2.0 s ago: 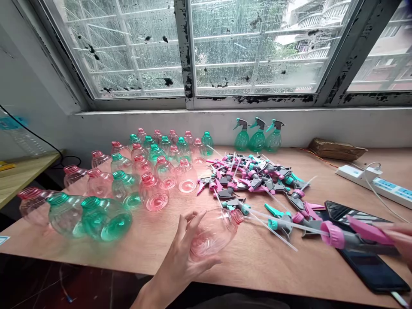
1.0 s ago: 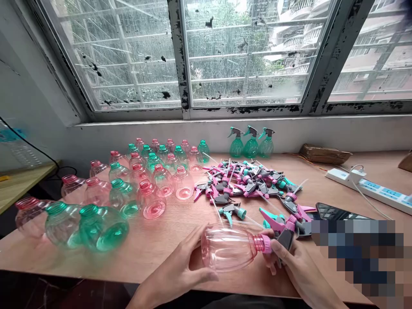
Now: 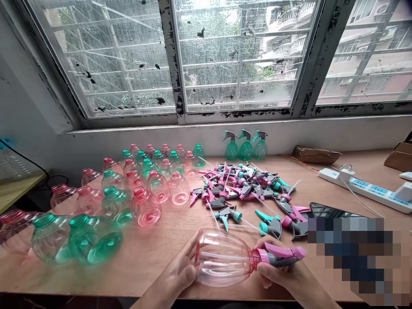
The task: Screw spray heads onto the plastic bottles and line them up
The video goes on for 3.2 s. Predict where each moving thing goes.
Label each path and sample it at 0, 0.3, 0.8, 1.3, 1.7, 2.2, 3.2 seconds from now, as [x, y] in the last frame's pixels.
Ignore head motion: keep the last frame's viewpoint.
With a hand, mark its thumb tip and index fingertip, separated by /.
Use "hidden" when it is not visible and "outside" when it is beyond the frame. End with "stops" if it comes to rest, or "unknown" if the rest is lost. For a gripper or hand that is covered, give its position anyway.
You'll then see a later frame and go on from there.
translucent pink bottle: [224, 259] [227, 258] [232, 252] [228, 254] stops
pink and grey spray head: [280, 257] [282, 249] [286, 247] [282, 251] [282, 253] stops
left hand: [196, 272]/[207, 226] [216, 293]/[203, 224] [220, 282]/[206, 222] [216, 284]/[207, 223] [213, 277]/[203, 221] [215, 288]/[205, 223] [215, 288]/[205, 225]
right hand: [256, 261]/[256, 256] [256, 253]/[256, 252] [263, 246]/[259, 244] [257, 260]/[257, 244] [257, 263]/[257, 250] [257, 264]/[255, 259] [257, 262]/[256, 256]

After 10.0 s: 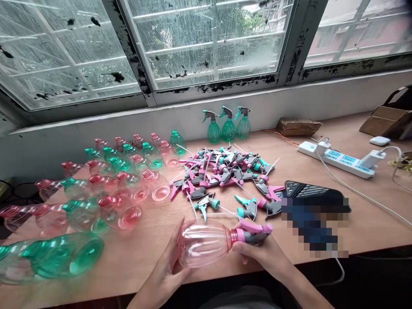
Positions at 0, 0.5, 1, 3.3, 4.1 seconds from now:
translucent pink bottle: [205, 244] [206, 242] [207, 246] [195, 241] [193, 234]
pink and grey spray head: [254, 234] [253, 232] [254, 244] [239, 232] [237, 231]
left hand: [190, 262]/[182, 221] [196, 272]/[182, 217] [198, 269]/[193, 226] [189, 250]/[191, 228] [188, 241]/[187, 221]
right hand: [232, 245]/[233, 233] [231, 246]/[236, 249] [234, 260]/[237, 258] [218, 241]/[220, 239] [216, 238]/[217, 239]

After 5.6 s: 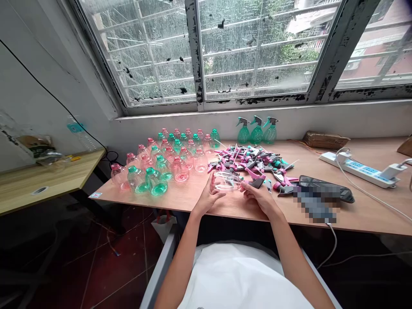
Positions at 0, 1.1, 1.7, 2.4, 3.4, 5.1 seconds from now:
translucent pink bottle: [227, 182] [226, 182] [227, 180] [228, 180] [219, 185] [228, 134]
pink and grey spray head: [256, 182] [254, 183] [257, 181] [259, 182] [247, 184] [227, 122]
left hand: [222, 185]/[221, 176] [221, 183]/[220, 176] [221, 184]/[219, 175] [222, 185]/[219, 175] [215, 185]/[210, 173] unknown
right hand: [243, 183]/[242, 188] [240, 185]/[240, 188] [242, 181]/[241, 187] [244, 181]/[244, 189] [235, 192]/[236, 190] [228, 126]/[230, 125]

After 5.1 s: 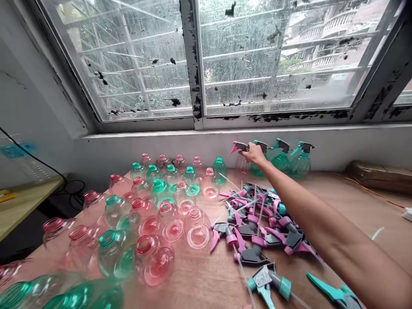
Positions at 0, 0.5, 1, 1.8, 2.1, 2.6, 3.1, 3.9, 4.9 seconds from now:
translucent pink bottle: [197, 228] [197, 228] [197, 228] [197, 228] [197, 216] [204, 300] outside outside outside
right hand: [241, 151]/[244, 149] [242, 156]/[246, 152] [247, 160]/[250, 154] outside outside outside outside unknown

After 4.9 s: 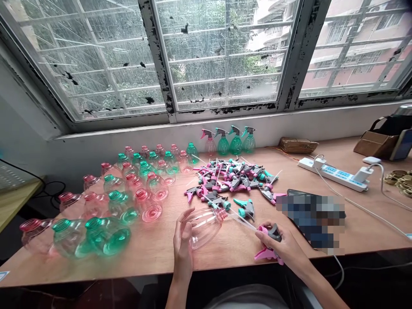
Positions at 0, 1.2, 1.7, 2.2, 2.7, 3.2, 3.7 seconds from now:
translucent pink bottle: [205, 228] [231, 234] stops
left hand: [189, 220]/[192, 209] [229, 257]/[216, 211] [229, 254]/[212, 210] [229, 252]/[207, 209] [228, 248]/[217, 211] [230, 255]/[217, 212] [231, 257]/[212, 210]
right hand: [256, 233]/[261, 237] [256, 235]/[255, 224] [258, 240]/[256, 230] [258, 240]/[256, 235] [257, 236]/[256, 233] [257, 238]/[256, 232] [257, 242]/[255, 233]

